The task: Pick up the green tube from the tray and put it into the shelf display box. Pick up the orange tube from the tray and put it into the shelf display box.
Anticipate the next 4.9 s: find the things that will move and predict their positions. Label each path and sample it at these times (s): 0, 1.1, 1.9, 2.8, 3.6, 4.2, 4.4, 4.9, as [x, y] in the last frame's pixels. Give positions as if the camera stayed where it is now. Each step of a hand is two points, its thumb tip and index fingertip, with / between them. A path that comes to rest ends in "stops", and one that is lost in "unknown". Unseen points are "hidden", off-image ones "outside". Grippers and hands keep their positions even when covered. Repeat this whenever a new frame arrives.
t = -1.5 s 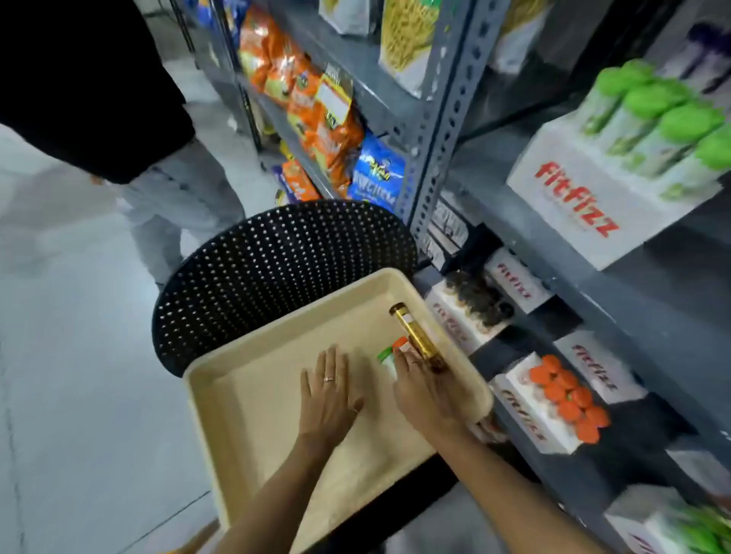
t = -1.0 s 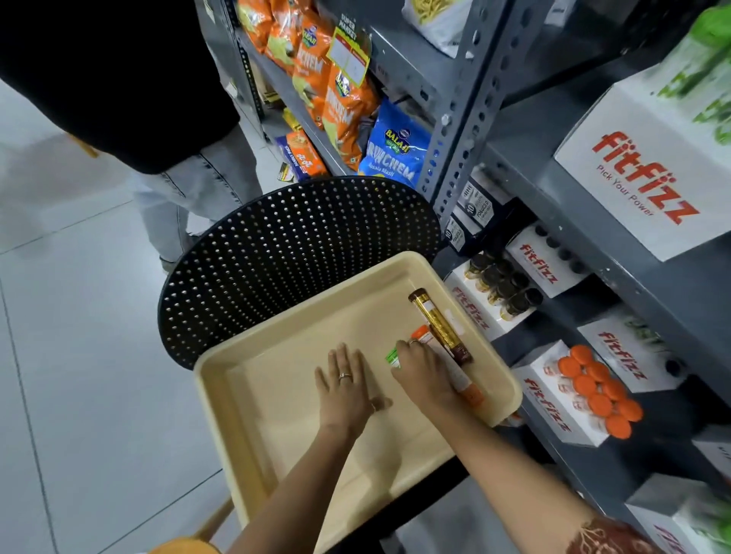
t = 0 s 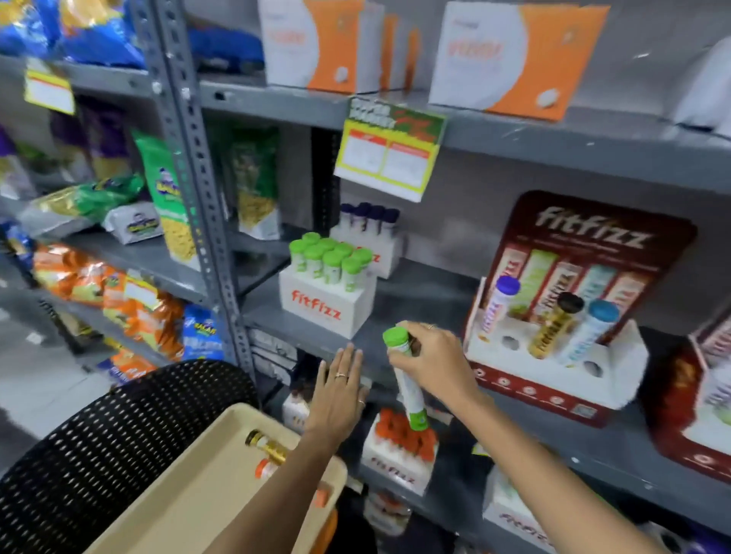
green-capped white tube: [408, 379] [538, 308] [529, 314] stops
orange-capped white tube: [278, 476] [278, 476] [278, 476] [278, 476] [278, 476] [258, 475] [263, 458] [368, 366]
left hand: [366, 382]/[358, 347] [448, 369]/[431, 338] [448, 369]/[431, 338] [371, 370]/[359, 346] [237, 531]/[208, 503] [258, 536]/[208, 513] [258, 531]/[211, 506] [322, 409]/[312, 370]
right hand: [392, 354]/[393, 335] [522, 275]/[532, 270] [532, 301]/[533, 275] [458, 299]/[438, 284] [272, 462]/[267, 452] [271, 472]/[270, 472] [265, 454]/[266, 445] [351, 349]/[356, 343]

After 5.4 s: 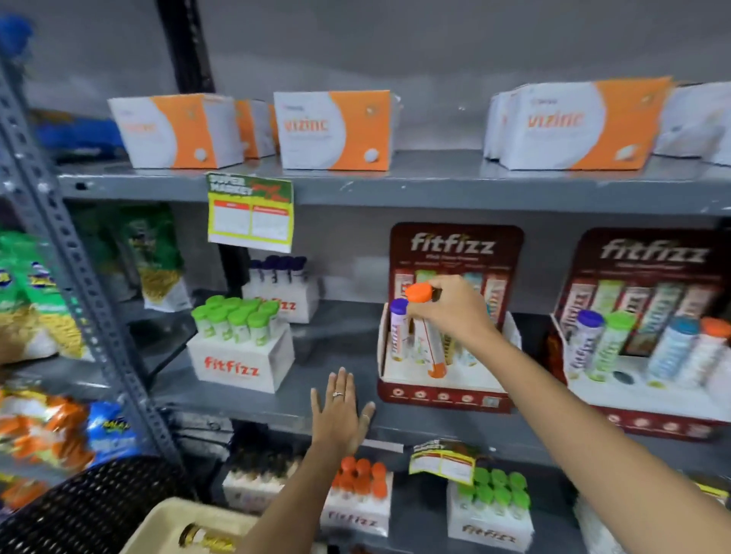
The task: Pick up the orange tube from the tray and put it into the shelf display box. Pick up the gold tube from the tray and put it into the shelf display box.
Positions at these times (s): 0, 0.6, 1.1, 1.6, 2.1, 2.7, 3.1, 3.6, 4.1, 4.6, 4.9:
orange-capped white tube: [428, 331] [488, 339] [499, 338] stops
gold tube with black cap: [214, 540] [214, 540] [214, 540] [214, 540] [214, 540] [214, 540] [214, 540] [206, 538] [203, 544] [267, 440] [386, 366]
left hand: [369, 399]/[346, 370] [383, 403]/[358, 376] [384, 404]/[360, 377] [384, 404]/[360, 377] [384, 403]/[360, 376] [292, 429]/[288, 409] outside/[174, 531] outside outside [219, 515]/[197, 478] [345, 427]/[329, 389]
right hand: [408, 309]/[422, 316] [471, 309]/[484, 306] [492, 315]/[495, 291] [499, 307]/[494, 289] [498, 322]/[489, 302] [379, 338]/[366, 325] [246, 457]/[237, 453] [206, 539]/[201, 527] [205, 538]/[201, 532] [250, 436]/[254, 428] [373, 345]/[381, 347]

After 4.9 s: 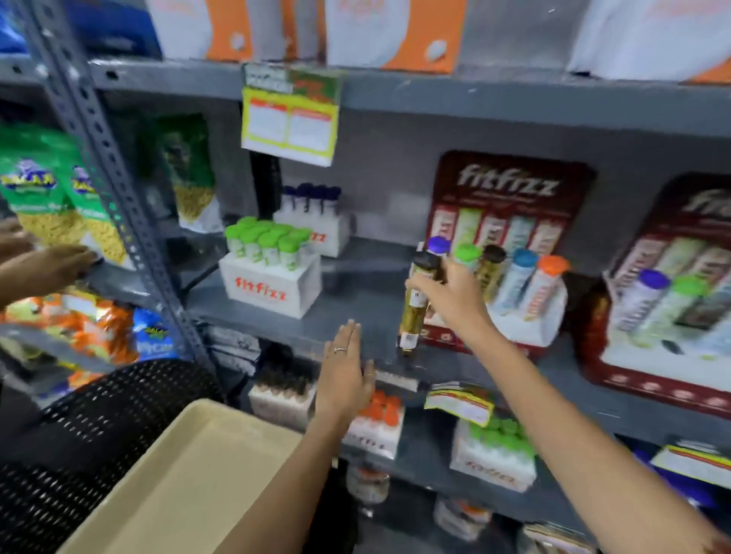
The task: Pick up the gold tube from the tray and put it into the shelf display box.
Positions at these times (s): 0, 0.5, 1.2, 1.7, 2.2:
gold tube with black cap: [416, 304] [665, 284] outside [720, 314] [717, 322]
left hand: [367, 357]/[355, 321] [576, 389]/[564, 346] [605, 408]/[575, 363] stops
right hand: [406, 280]/[415, 282] [652, 236]/[658, 244] outside [725, 300]/outside [724, 308]/outside

